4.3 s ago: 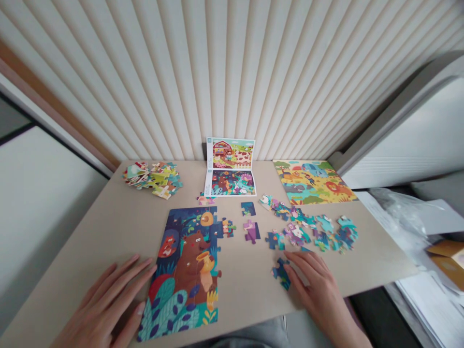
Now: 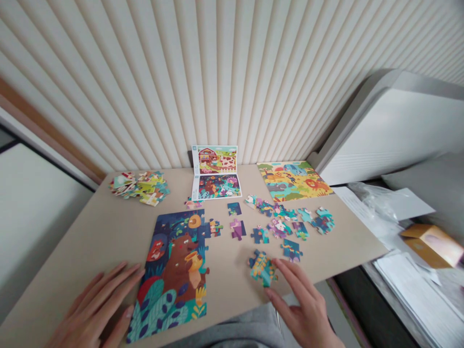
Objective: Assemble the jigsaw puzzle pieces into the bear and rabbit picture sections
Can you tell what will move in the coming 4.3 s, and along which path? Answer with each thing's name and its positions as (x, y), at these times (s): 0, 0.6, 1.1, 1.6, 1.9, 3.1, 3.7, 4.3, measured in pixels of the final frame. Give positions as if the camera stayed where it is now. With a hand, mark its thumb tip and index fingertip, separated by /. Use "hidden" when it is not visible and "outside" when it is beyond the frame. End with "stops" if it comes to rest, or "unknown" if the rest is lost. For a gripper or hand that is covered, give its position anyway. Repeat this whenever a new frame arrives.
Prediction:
teal puzzle piece with yellow leaves: (263, 271) (242, 276) (240, 273) (243, 275) (246, 276) (252, 285) stops
blue and teal puzzle piece: (257, 258) (257, 258) (257, 258) (257, 258) (257, 258) (259, 261) (266, 254) (268, 251)
left hand: (131, 307)/(142, 274) (132, 310)/(143, 275) (131, 310)/(143, 274) (131, 310)/(144, 273) (131, 310)/(143, 273) (247, 321)/(257, 308) (257, 298)/(255, 274) (251, 295)/(254, 275)
right hand: (274, 288)/(276, 261) (247, 295)/(238, 281) (249, 294)/(238, 285) (261, 286)/(246, 283) (252, 295)/(248, 276) (275, 276)/(267, 269) (274, 266)/(267, 259) (270, 264)/(263, 255)

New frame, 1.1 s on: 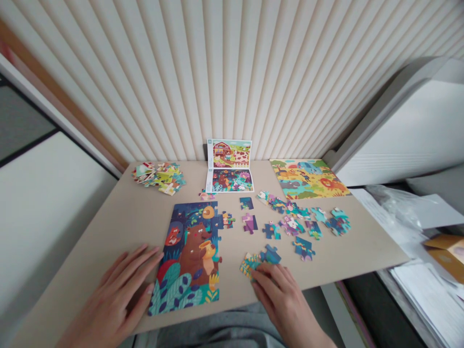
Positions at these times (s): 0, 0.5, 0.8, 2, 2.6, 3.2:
teal puzzle piece with yellow leaves: (250, 265) (253, 267) (256, 268) (262, 277) stops
blue and teal puzzle piece: (270, 255) (270, 255) (270, 255) (269, 251) (277, 249) (280, 247)
left hand: (150, 288)/(161, 256) (150, 287)/(162, 255) (150, 287)/(161, 256) (257, 310)/(268, 299) (267, 290)/(266, 267) (261, 287)/(265, 268)
right hand: (260, 285)/(249, 275) (272, 280)/(257, 275) (262, 286)/(259, 268) (285, 271)/(277, 264) (284, 262)/(277, 254) (281, 259)/(274, 249)

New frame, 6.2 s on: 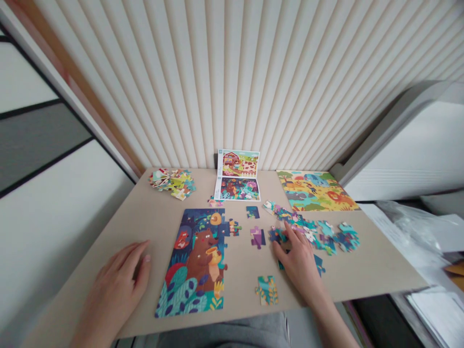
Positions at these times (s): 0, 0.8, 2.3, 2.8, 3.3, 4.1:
right hand: (277, 241)/(283, 222) (283, 239)/(281, 230) (331, 228)/(330, 220) (354, 230)/(353, 226) (320, 227)/(323, 219) (325, 224)/(332, 214)

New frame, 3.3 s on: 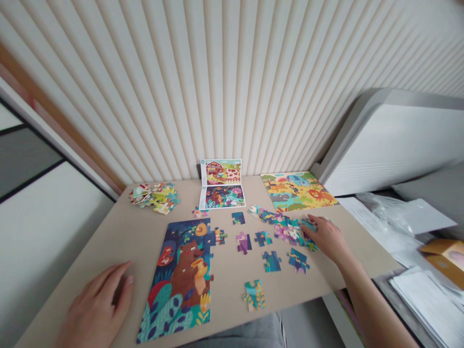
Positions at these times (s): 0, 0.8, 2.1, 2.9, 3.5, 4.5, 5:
white rabbit puzzle piece: hidden hidden hidden hidden (254, 269) (244, 270) (238, 265)
right hand: (304, 225)/(307, 217) (309, 221)/(315, 211) (295, 231)/(295, 222) (293, 241)/(292, 229) (246, 276)/(254, 268) (253, 279)/(248, 269) (243, 275)/(248, 271)

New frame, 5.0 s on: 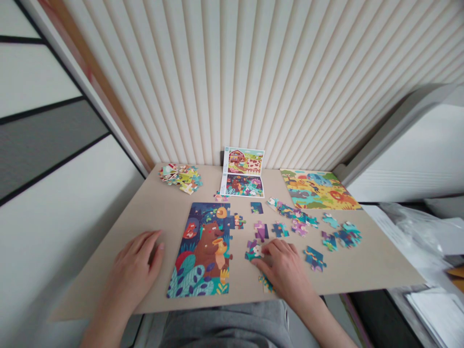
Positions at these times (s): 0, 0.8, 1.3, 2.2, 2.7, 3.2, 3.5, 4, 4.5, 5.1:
white rabbit puzzle piece: (254, 250) (249, 252) (247, 253) (244, 255) (245, 258) (246, 260) (247, 260) (248, 262) stops
right hand: (257, 260)/(263, 257) (258, 263)/(255, 256) (254, 264)/(248, 254) (250, 267)/(246, 244) (250, 268)/(248, 248) (251, 271)/(249, 253) (257, 270)/(246, 249) (263, 270)/(244, 245) (259, 271)/(249, 247) (259, 276)/(251, 251)

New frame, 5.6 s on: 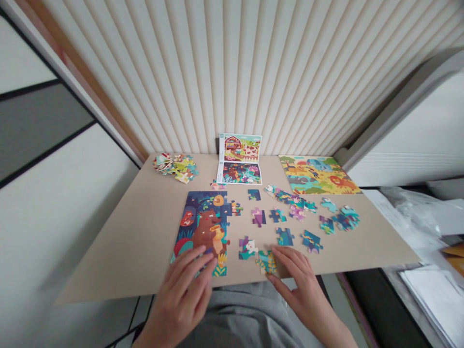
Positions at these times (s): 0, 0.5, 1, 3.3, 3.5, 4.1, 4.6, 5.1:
navy and green puzzle piece: (327, 225) (327, 225) (327, 225) (327, 226) (325, 224) (328, 235) (265, 251) (264, 251)
left hand: (203, 276)/(217, 261) (240, 276)/(251, 263) (240, 276)/(251, 261) unknown
right hand: (274, 275)/(270, 251) (272, 274)/(268, 251) (275, 275)/(270, 252) (320, 231)/(331, 221) (320, 227)/(327, 218) (318, 242)/(328, 227) (267, 261)/(270, 240) (267, 262)/(267, 242)

